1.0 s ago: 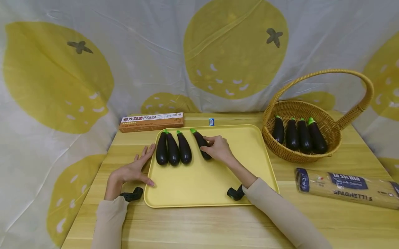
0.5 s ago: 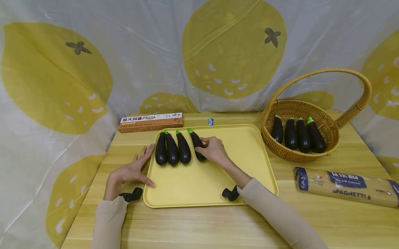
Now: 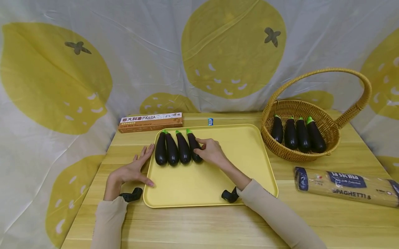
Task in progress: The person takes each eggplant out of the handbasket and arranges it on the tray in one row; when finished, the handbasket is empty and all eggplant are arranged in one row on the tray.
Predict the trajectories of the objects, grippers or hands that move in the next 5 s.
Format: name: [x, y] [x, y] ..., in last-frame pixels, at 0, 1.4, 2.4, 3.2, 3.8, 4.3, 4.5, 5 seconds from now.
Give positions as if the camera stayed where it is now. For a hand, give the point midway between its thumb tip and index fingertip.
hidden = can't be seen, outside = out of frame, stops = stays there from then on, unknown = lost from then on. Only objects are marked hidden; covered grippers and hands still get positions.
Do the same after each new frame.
right hand: [190, 144] [189, 144] [238, 133] [280, 125] [273, 126] stops

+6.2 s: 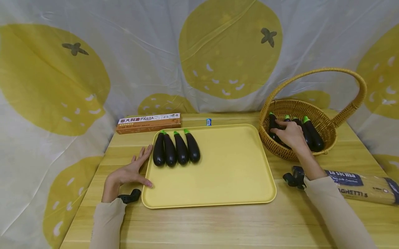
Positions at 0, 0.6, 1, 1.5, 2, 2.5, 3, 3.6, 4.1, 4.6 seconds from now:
dark purple eggplant: [274, 127] [280, 127] [287, 132] [278, 147] [240, 145] [216, 142] [209, 144] [206, 145] stops
right hand: [270, 125] [278, 123] [285, 129] [276, 143] [236, 142] [211, 139] [203, 140] [200, 142] stops

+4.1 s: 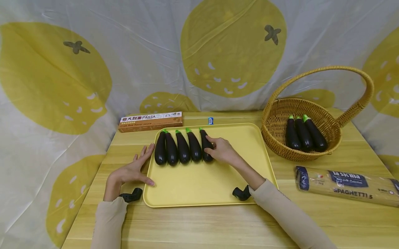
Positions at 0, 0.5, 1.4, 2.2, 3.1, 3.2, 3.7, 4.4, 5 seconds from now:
dark purple eggplant: [315, 133] [315, 133] [315, 133] [315, 133] [314, 135] [314, 135] [310, 135] [306, 135] [305, 128]
right hand: [200, 142] [200, 143] [213, 138] [301, 121] [310, 125] [309, 125] [306, 124] [302, 124] [302, 120]

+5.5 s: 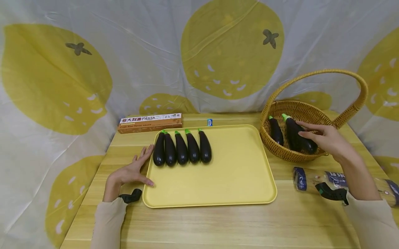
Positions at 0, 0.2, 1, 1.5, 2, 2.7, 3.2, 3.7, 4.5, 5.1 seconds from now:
dark purple eggplant: [299, 134] [296, 141] [243, 153] [223, 145] [221, 144] [217, 145] stops
right hand: [295, 127] [291, 133] [236, 146] [216, 139] [214, 137] [212, 139] [212, 141] [210, 141] [222, 137] [285, 126]

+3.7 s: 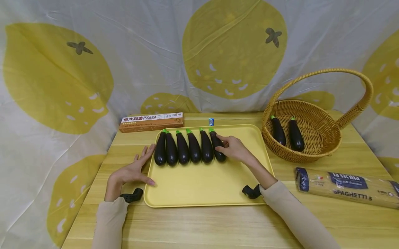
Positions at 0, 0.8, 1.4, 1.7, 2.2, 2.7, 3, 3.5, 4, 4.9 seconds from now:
right hand: [212, 141] [223, 137] [288, 126] [293, 129] [290, 130] [292, 130] [295, 129] [296, 129] [291, 130] [298, 131]

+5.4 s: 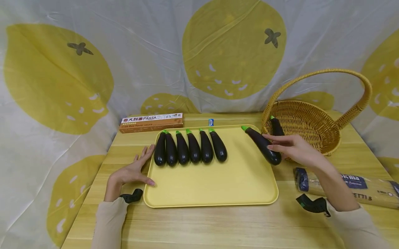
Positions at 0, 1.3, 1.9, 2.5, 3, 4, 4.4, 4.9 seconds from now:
dark purple eggplant: [262, 145] [231, 145] stops
dark purple eggplant: [277, 128] [277, 128] [277, 128] [277, 128] [277, 128] [281, 133] [283, 133] [288, 134]
right hand: [262, 142] [229, 141] [227, 143] [232, 139] [275, 126] [279, 130] [279, 131] [285, 131]

